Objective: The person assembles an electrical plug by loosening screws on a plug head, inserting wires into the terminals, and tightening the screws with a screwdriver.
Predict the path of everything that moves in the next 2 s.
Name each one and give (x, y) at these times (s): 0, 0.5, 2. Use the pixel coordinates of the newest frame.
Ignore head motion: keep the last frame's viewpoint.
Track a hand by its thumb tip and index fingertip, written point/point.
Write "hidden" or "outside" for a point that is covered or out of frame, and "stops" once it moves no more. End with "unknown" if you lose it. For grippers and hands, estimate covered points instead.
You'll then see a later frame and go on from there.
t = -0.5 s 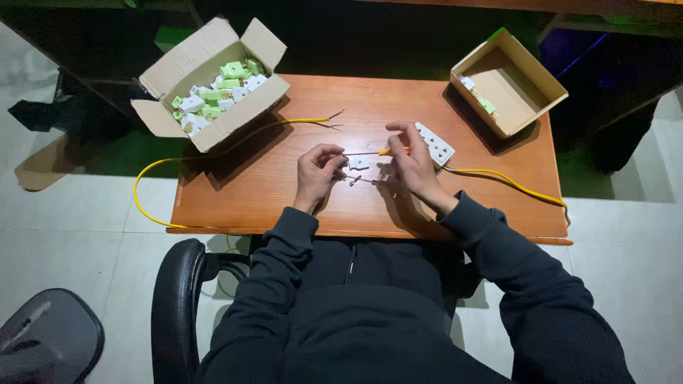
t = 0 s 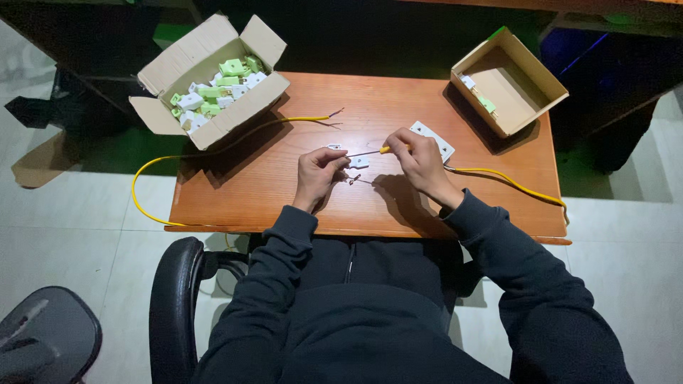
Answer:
right hand: (387, 137)/(384, 145) (387, 145)/(382, 128) (389, 141)/(380, 127)

